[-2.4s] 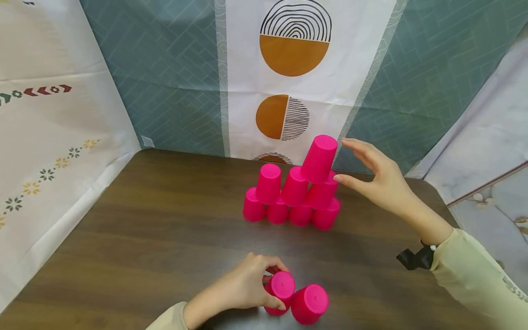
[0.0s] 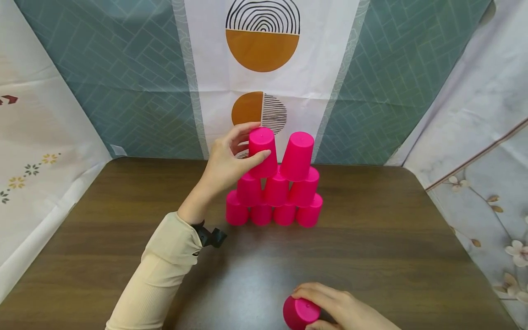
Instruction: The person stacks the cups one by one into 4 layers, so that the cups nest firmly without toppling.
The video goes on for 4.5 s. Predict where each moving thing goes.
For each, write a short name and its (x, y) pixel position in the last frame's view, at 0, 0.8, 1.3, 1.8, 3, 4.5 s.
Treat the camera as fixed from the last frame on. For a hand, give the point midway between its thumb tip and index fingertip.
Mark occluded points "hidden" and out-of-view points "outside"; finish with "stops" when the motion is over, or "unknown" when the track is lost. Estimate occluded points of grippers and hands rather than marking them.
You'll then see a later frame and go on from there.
pink plastic cup: (301, 312) (301, 312) (301, 312) (301, 312) (327, 143) (285, 111)
left hand: (262, 139) (265, 141) (262, 147) (248, 158) (245, 176) (245, 181)
right hand: (296, 314) (296, 315) (297, 314) (297, 309) (333, 129) (282, 90)

